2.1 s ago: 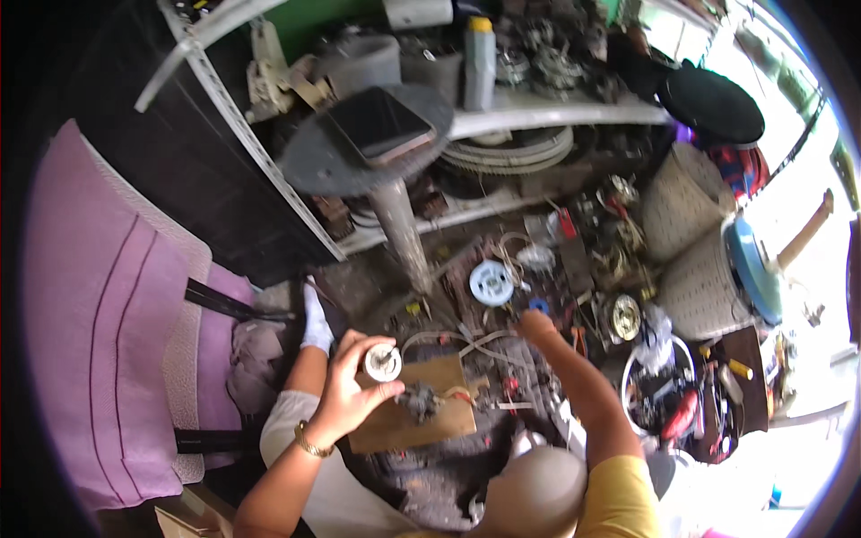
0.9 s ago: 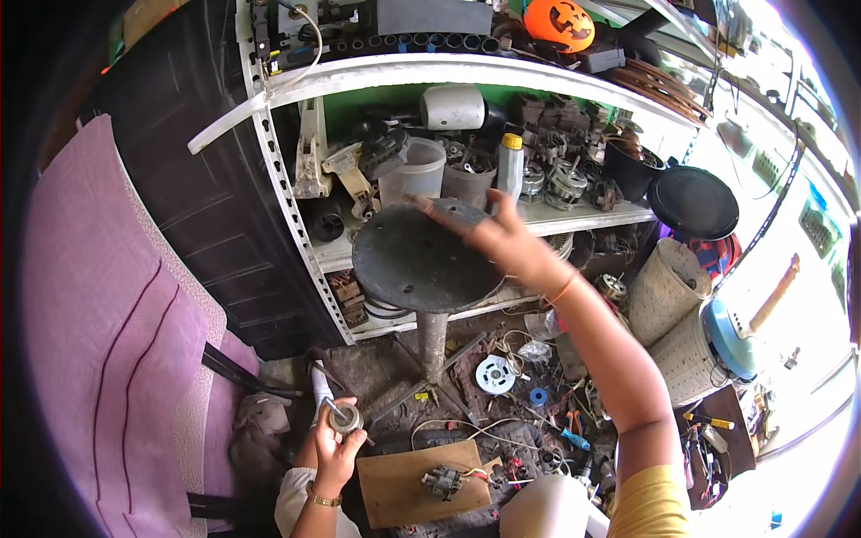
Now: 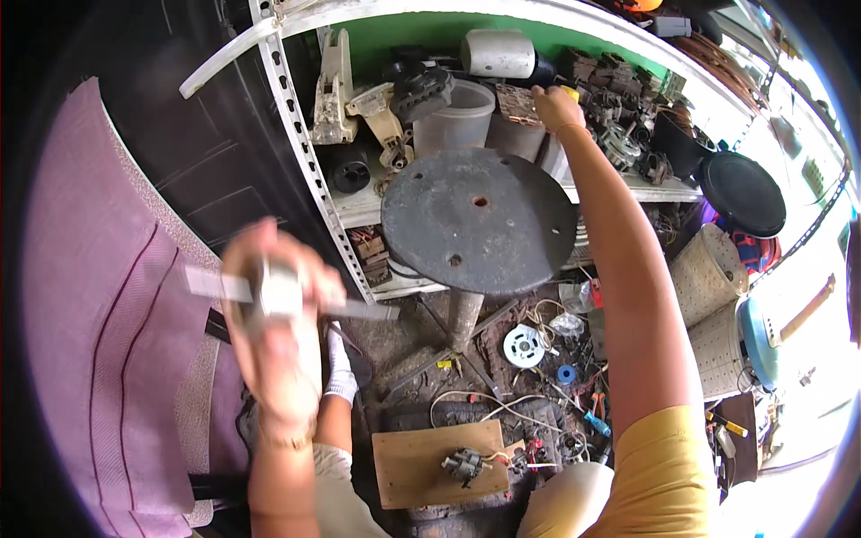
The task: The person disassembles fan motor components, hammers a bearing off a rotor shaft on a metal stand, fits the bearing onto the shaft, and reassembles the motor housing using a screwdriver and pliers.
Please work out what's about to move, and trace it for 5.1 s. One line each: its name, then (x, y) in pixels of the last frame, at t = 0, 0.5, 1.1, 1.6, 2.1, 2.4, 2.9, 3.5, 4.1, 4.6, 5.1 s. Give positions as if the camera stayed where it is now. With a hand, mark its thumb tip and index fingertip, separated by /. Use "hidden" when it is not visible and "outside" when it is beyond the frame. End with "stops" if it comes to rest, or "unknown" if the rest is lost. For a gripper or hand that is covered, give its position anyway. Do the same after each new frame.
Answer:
cylindrical metal rotor: (276, 292) (451, 174) (416, 233) (430, 247) (390, 224) (447, 248) (412, 232) (436, 245) (420, 237) (456, 250) (454, 245)
steel rotor shaft: (299, 299) (454, 186) (411, 221) (442, 265) (400, 244) (455, 265) (421, 249) (449, 268) (430, 247) (444, 227) (449, 226)
red-handled claw hammer: hidden hidden hidden hidden hidden hidden hidden hidden (700, 432) (744, 438) (794, 390)
white fan stand with round base: hidden (624, 508) (624, 508) (624, 508) (624, 508) (624, 508) (606, 506) (626, 516) stops
left hand: (273, 332)/(282, 219) (466, 189)/(461, 156) (430, 229)/(432, 214) (446, 233)/(438, 220) (404, 213)/(414, 198) (466, 235)/(455, 224) (427, 226)/(428, 210) (461, 235)/(435, 223) (434, 232)/(445, 217) (469, 238)/(469, 229) (483, 256)/(468, 228)
right hand: (538, 89)/(545, 101) (692, 336)/(688, 320) (620, 465)/(619, 465) (616, 466)/(617, 467) (686, 465)/(681, 465) (622, 502)/(620, 502) (583, 511)/(584, 509) (707, 452)/(704, 456) (695, 436)/(697, 438) (737, 444)/(736, 444) (767, 403)/(767, 398)

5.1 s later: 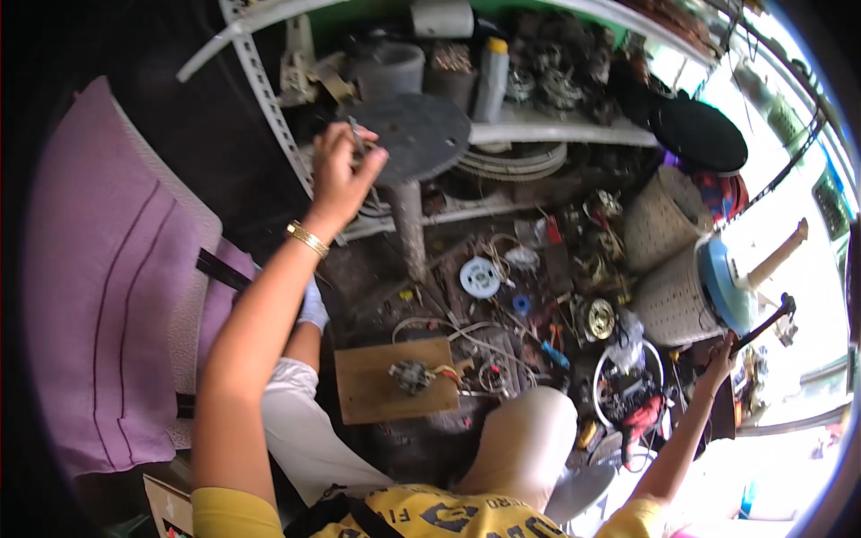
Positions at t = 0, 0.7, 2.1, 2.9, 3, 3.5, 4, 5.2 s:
steel rotor shaft: (357, 136) (380, 140) (386, 137) (385, 141) (377, 146) (399, 143) (382, 181) (399, 212)
red-handled claw hammer: (761, 327) outside outside outside (381, 115) outside (384, 109) (563, 115)
left hand: (382, 155)/(372, 137) (379, 181)/(384, 176) (384, 181)/(389, 171) (382, 187)/(388, 182) (379, 189)/(385, 187) (392, 191)/(397, 184) (383, 198)/(390, 195) (400, 244)/(403, 249)
right hand: (730, 338)/(731, 333) outside outside (435, 45)/(448, 44) (444, 84)/(449, 76) (439, 47)/(449, 37) (392, 105)/(422, 99) (546, 81)/(537, 105)

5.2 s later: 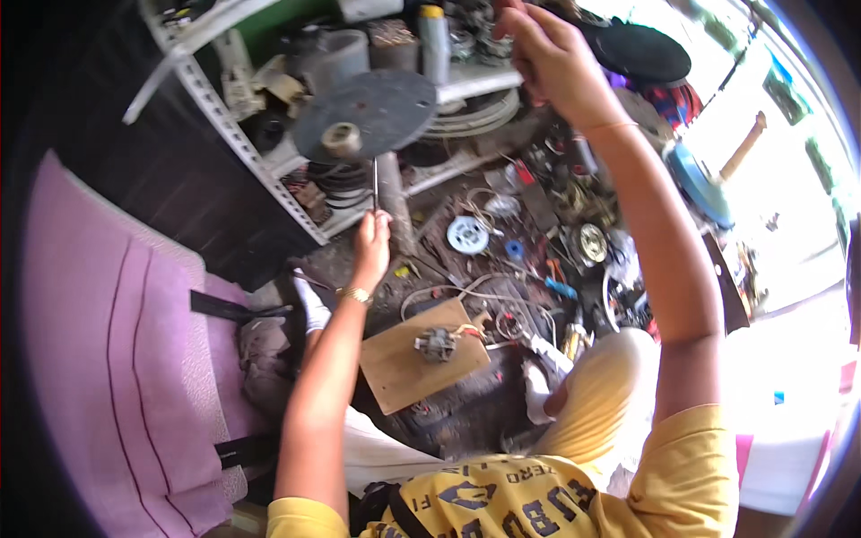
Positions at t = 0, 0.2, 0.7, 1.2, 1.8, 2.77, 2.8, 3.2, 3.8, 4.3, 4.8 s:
cylindrical metal rotor: (342, 139) (342, 139) (342, 139) (342, 139) (336, 145) (453, 227) (451, 228) (452, 235) (493, 272) hidden hidden
steel rotor shaft: (375, 192) (435, 242) (499, 260) hidden hidden hidden hidden hidden hidden hidden hidden
long steel shaft: hidden hidden (520, 262) (528, 258) (504, 253) (519, 224) (509, 225) (498, 238) (511, 229) (463, 232) (450, 244)
red-handled claw hammer: (531, 54) (618, 181) (602, 315) hidden hidden (597, 319) stops
left hand: (385, 223)/(389, 227) (417, 261)/(417, 254) (493, 275)/(487, 267) (522, 239)/(519, 224) (381, 151)/(365, 121) (447, 219)/(461, 222) (445, 219)/(459, 223) (444, 225)/(457, 228) (504, 254)/(509, 262) (457, 254)/(458, 264) (443, 259)/(444, 272)
right hand: (508, 29)/(500, 52) (610, 194)/(609, 199) (601, 327)/(600, 319) (534, 274)/(530, 274) (515, 264)/(516, 264) (536, 250)/(537, 259) (530, 260)/(533, 268) (521, 278)/(525, 285) (513, 275)/(506, 278) (512, 225)/(513, 223) (541, 295)/(540, 285)

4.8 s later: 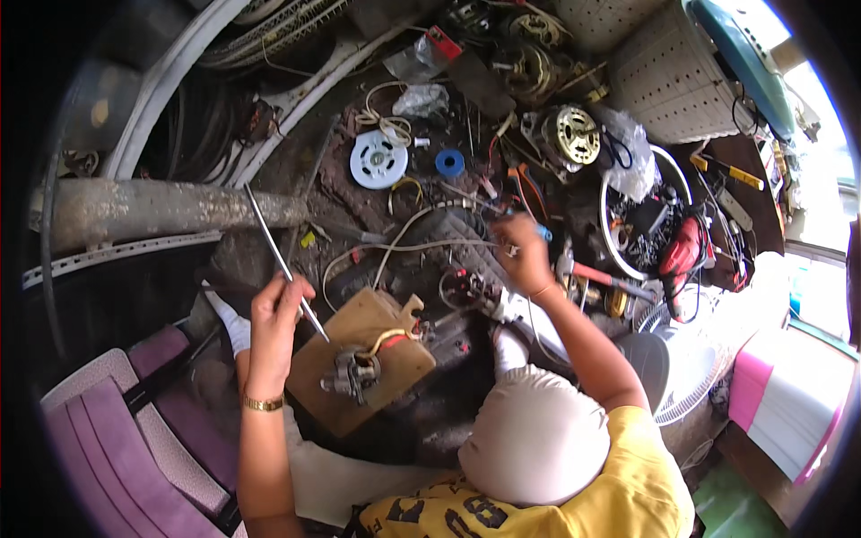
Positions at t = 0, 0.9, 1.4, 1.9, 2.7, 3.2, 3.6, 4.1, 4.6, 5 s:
cylindrical metal rotor: hidden hidden hidden hidden hidden (429, 231) (442, 230) (450, 231) (460, 230) (457, 234)
long steel shaft: (285, 266) (473, 288) (493, 312) (506, 302) (474, 242) (490, 261) (478, 257) stops
flat black square piece: hidden (645, 216) (570, 188) (591, 169) hidden hidden hidden hidden hidden hidden
left hand: (290, 288)/(303, 302) (469, 309)/(470, 327) (502, 321)/(498, 338) (511, 322)/(507, 337) (492, 266)/(493, 267) (398, 235)/(425, 226) (406, 237)/(434, 226) (412, 239)/(440, 227) stops
right hand: (498, 246)/(495, 233) (641, 213)/(640, 212) (574, 201)/(587, 171) (593, 178)/(601, 165) (499, 290)/(486, 255) (546, 265)/(557, 258) (526, 261)/(544, 254) (542, 252)/(547, 248) (537, 253)/(547, 257) (540, 254)/(549, 259)

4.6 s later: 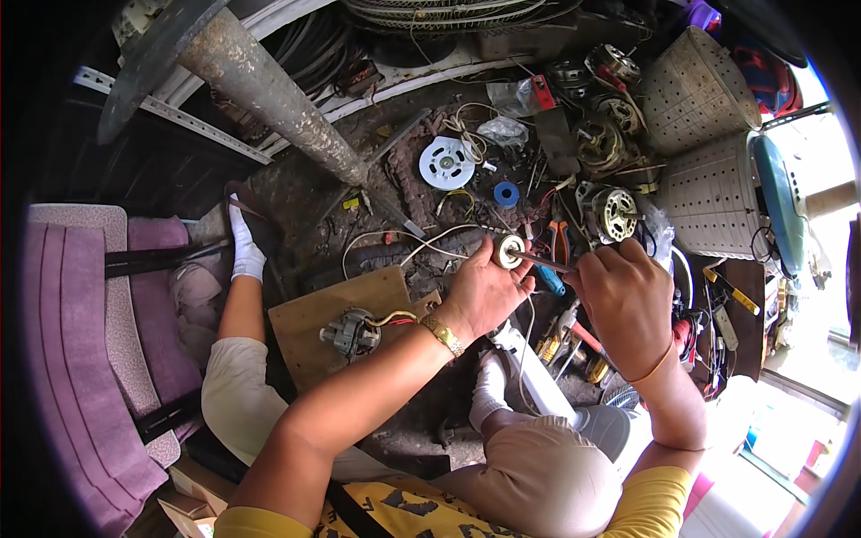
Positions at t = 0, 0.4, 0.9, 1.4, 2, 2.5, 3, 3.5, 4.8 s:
cylindrical metal rotor: (509, 252) (505, 254) (491, 253) (454, 237) (428, 96) (525, 104) (792, 372) (736, 355) (617, 169)
long steel shaft: (549, 264) (547, 263) (530, 269) (475, 267) (470, 209) (464, 139) (675, 381) (651, 368) (559, 200)
left hand: (484, 239)/(512, 240) (481, 239)/(508, 241) (476, 234)/(493, 250) (455, 214)/(463, 240) (172, 387)/(176, 367) (209, 456)/(245, 461) (279, 488)/(331, 500) (256, 399)/(271, 385) outside
right hand: (590, 280)/(598, 284) (590, 282)/(597, 288) (560, 287)/(574, 290) (455, 245)/(457, 242) (402, 112)/(422, 80) (504, 98)/(516, 86) (807, 396)/(821, 316) (738, 345)/(736, 274) (603, 157)/(610, 145)

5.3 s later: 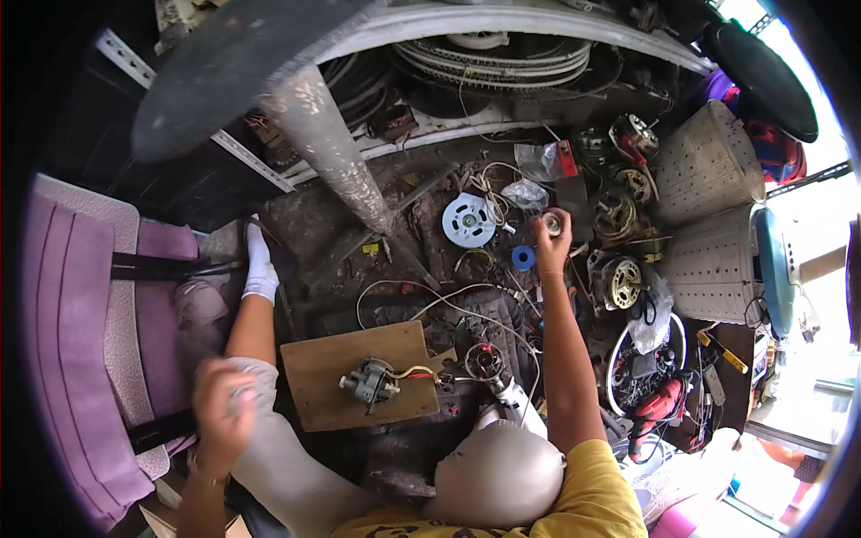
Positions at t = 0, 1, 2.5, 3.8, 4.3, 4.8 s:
cylindrical metal rotor: (553, 223) (528, 227) hidden hidden (566, 203) (525, 219)
blue tape roll: (523, 257) (440, 240) (433, 235) stops
left hand: (254, 393)/(254, 384) (453, 250)/(444, 222) (154, 332)/(145, 321) (145, 335)/(140, 326) (156, 329)/(152, 320) (154, 331)/(151, 323)
right hand: (548, 215)/(558, 210) (523, 229)/(536, 218) (645, 199)/(656, 194) (746, 219)/(753, 203) (562, 203)/(572, 192) (513, 232)/(525, 227)

